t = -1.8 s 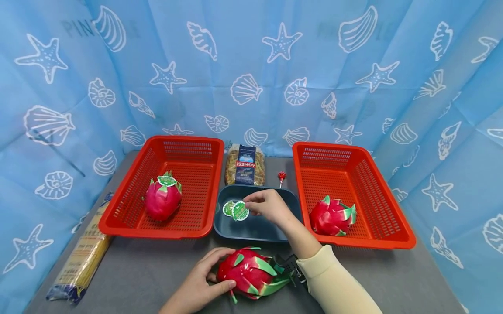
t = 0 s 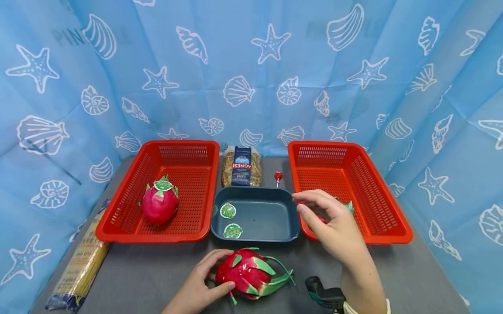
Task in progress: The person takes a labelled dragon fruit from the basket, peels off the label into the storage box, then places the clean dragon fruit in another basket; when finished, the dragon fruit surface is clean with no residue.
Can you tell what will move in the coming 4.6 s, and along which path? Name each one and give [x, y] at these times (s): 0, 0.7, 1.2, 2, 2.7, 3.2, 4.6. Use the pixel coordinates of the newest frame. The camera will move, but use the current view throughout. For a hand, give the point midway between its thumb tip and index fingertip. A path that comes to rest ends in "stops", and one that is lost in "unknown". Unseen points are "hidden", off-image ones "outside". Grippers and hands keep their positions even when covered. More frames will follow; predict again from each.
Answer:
pink dragon fruit: [247, 275] [247, 274] [247, 275] [250, 263] [287, 172] [319, 162] [326, 184]
left hand: [240, 265] [240, 262] [241, 264] [236, 253] [277, 168] [316, 151] [326, 167]
right hand: [300, 203] [414, 196] [411, 209] [396, 215] stops

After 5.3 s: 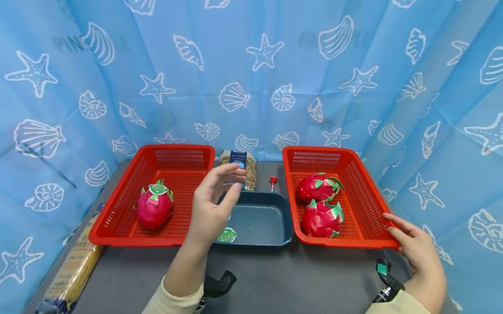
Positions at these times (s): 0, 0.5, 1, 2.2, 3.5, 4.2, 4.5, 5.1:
left hand: [245, 176] [133, 184] [89, 195] [108, 209] stops
right hand: [387, 218] [388, 217] [388, 217] [395, 195] [235, 187] [178, 198] [175, 194] [173, 200]

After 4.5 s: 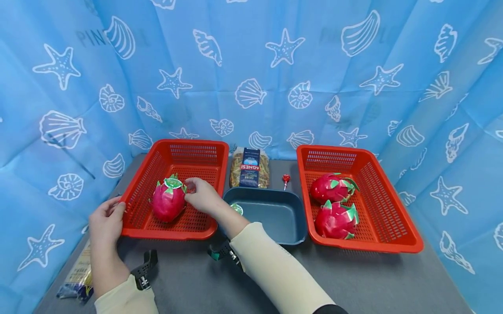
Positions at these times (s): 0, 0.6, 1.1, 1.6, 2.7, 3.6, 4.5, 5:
pink dragon fruit: [168, 201] [163, 202] [160, 200] [161, 201] [161, 201] [161, 209] [160, 213] [166, 191]
round green label: [173, 182] [166, 183] [166, 183] [166, 183] [170, 184] [172, 198] [165, 199] [173, 179]
right hand: [190, 189] [187, 195] [182, 209] [198, 173] [188, 197] [191, 204] [191, 199] [200, 183]

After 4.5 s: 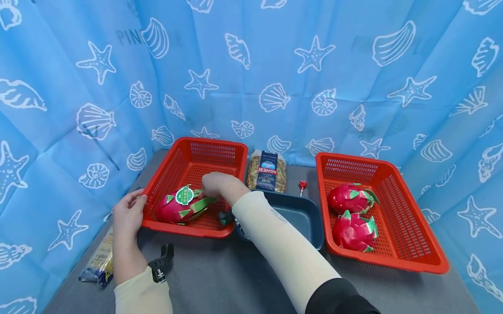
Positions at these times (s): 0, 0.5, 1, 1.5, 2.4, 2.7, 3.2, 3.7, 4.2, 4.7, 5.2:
pink dragon fruit: [178, 208] [186, 187] [217, 186] [251, 243] [256, 274] [256, 271] [256, 271] [258, 271] stops
round green label: [185, 195] [194, 177] [233, 175] [271, 232] [272, 267] [273, 263] [273, 262] [273, 262] [273, 262] [275, 268] [276, 268]
left hand: [148, 192] [149, 192] [149, 193] [149, 193] [149, 193] [150, 192] [195, 208] [253, 265] [260, 267] stops
right hand: [209, 197] [220, 182] [260, 187] [296, 244] [291, 283] [289, 279] [288, 270] [288, 269] [288, 270] [288, 261] [287, 262]

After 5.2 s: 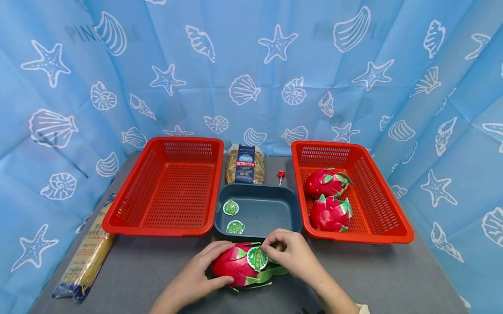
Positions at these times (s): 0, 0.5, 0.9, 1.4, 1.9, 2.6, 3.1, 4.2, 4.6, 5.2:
pink dragon fruit: [240, 265] [240, 266] [240, 266] [241, 267] [240, 267] [240, 267] [240, 267] [242, 265] [261, 198] [312, 148]
round green label: [257, 257] [253, 214] [248, 205] [250, 212] stops
left hand: [242, 261] [241, 261] [240, 262] [240, 264] [240, 264] [239, 263] [239, 263] [233, 253] [250, 198] [311, 142]
right hand: [267, 250] [265, 210] [259, 202] [259, 209] [263, 210] [272, 200] [335, 192] [402, 215] stops

